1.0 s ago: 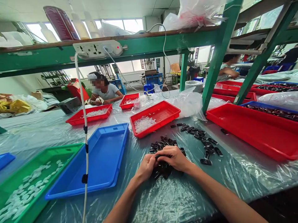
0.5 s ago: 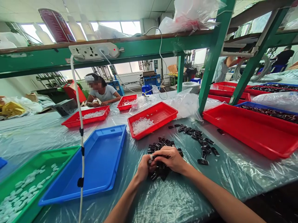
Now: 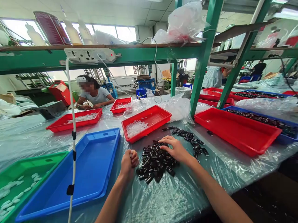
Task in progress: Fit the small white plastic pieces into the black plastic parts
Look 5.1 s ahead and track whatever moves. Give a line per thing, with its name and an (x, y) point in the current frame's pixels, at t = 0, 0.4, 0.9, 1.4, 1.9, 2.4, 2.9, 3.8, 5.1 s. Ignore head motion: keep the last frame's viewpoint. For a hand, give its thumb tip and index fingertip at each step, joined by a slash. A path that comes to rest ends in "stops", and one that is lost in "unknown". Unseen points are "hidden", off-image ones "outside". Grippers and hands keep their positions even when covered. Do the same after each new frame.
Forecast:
handful of small white plastic pieces: (132, 158) (136, 156) (142, 161) hidden hidden hidden (128, 156) (138, 159) hidden
black plastic part: (162, 144) (195, 161) (195, 156) (195, 156) (195, 156) (195, 156) hidden hidden hidden
black plastic part: hidden hidden (151, 153) (149, 155) (148, 156) (158, 151) (195, 148) hidden hidden
left hand: (134, 149)/(132, 158) (138, 149)/(140, 156) (145, 152)/(143, 161) (147, 155)/(144, 164) (147, 156)/(143, 164) (135, 149)/(134, 157) (130, 151)/(131, 150) (140, 147)/(140, 160) (139, 151)/(136, 160)
right hand: (161, 148)/(159, 144) (196, 163)/(194, 162) (154, 153)/(154, 152) (150, 154)/(151, 153) (152, 155)/(150, 155) (154, 153)/(152, 151) (198, 149)/(191, 146) (155, 151)/(151, 150) (147, 154)/(148, 154)

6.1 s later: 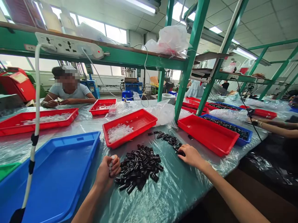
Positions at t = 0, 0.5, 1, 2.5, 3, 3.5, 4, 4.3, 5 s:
handful of small white plastic pieces: (111, 165) (118, 168) hidden (109, 165) (119, 167) (122, 170) (119, 168) (117, 167) (112, 164)
black plastic part: hidden (141, 153) (131, 163) (149, 134) hidden hidden hidden hidden hidden
black plastic part: hidden hidden hidden hidden (133, 149) (128, 159) (128, 159) (127, 159) (155, 133)
left hand: (115, 157)/(112, 165) (123, 158)/(122, 166) (130, 161)/(130, 172) (113, 158)/(112, 160) (123, 158)/(125, 160) (127, 160)/(126, 169) (128, 159)/(124, 170) (127, 157)/(123, 169) (116, 153)/(117, 157)
right hand: (179, 155)/(179, 153) (141, 157)/(138, 154) (133, 164)/(128, 163) (151, 136)/(148, 135) (130, 149)/(130, 148) (129, 157)/(130, 156) (129, 156)/(130, 157) (129, 158)/(130, 157) (156, 133)/(154, 134)

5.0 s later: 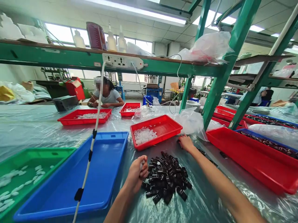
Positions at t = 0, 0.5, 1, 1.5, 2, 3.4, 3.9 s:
handful of small white plastic pieces: (142, 165) (147, 170) (149, 175) (149, 170) hidden hidden hidden
black plastic part: hidden (158, 154) (155, 163) (154, 162) (187, 142) hidden hidden
black plastic part: hidden hidden hidden hidden hidden (156, 165) (164, 163)
left hand: (146, 155)/(146, 160) (150, 157)/(151, 168) (154, 164)/(152, 174) (153, 163)/(152, 173) (145, 156)/(144, 165) (156, 166)/(151, 174) (150, 159)/(149, 170)
right hand: (180, 142)/(178, 141) (160, 152)/(160, 152) (158, 161)/(158, 161) (158, 161)/(157, 161) (189, 145)/(184, 142) (159, 164)/(157, 164) (162, 167)/(160, 166)

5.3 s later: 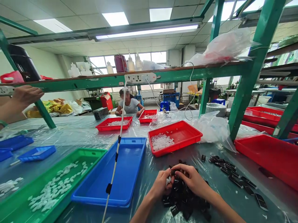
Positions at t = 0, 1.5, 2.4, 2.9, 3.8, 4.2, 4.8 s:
handful of small white plastic pieces: (168, 181) hidden (157, 171) (158, 171) (168, 182) (170, 185) hidden
black plastic part: (173, 172) (173, 172) (198, 160) hidden hidden hidden hidden
black plastic part: hidden hidden hidden (207, 174) (174, 173) (174, 176) (177, 170)
left hand: (171, 168)/(172, 183) (170, 168)/(166, 180) (159, 163)/(163, 166) (162, 162)/(161, 170) (172, 173)/(173, 183) (174, 177)/(173, 187) (170, 169)/(168, 179)
right hand: (175, 172)/(171, 172) (176, 175)/(172, 171) (198, 161)/(196, 163) (207, 178)/(208, 174) (177, 174)/(174, 171) stops

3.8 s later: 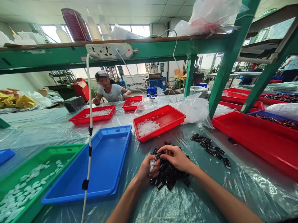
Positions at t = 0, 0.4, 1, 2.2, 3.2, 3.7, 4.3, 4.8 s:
handful of small white plastic pieces: (152, 165) (154, 167) hidden (136, 156) (141, 132) hidden hidden hidden
black plastic part: (158, 155) (158, 158) (161, 153) (190, 136) (182, 139) (182, 139) (171, 155) (168, 156)
left hand: (156, 156)/(157, 165) (158, 159)/(157, 168) (154, 153)/(152, 162) (138, 147)/(139, 150) (141, 126)/(142, 130) (157, 116)/(157, 120) (170, 155)/(170, 163) (169, 158)/(167, 162)
right hand: (161, 156)/(158, 154) (161, 157)/(158, 155) (160, 157)/(158, 153) (188, 137)/(186, 136) (180, 139)/(177, 137) (180, 140)/(178, 139) (172, 156)/(170, 155) (170, 157)/(168, 155)

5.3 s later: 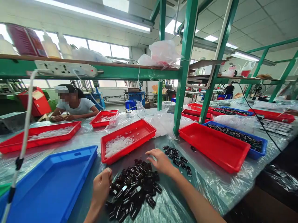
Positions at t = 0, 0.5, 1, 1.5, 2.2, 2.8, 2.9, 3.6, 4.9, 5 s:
black plastic part: hidden hidden hidden hidden (125, 168) (128, 177) (128, 178) (130, 172) (128, 179) (128, 177)
left hand: (111, 169)/(106, 180) (105, 170)/(108, 175) (109, 171)/(113, 169) (107, 172)/(109, 170) (115, 171)/(115, 181) (124, 176)/(120, 188) (125, 176)/(122, 188) (124, 172)/(123, 184) unknown
right hand: (148, 159)/(146, 155) (171, 150)/(163, 148) (166, 148)/(165, 148) (168, 149)/(166, 148) (126, 171)/(123, 165) (130, 179)/(126, 176) (130, 179)/(125, 177) (131, 177)/(125, 171) (130, 180)/(123, 176) (130, 180)/(124, 176)

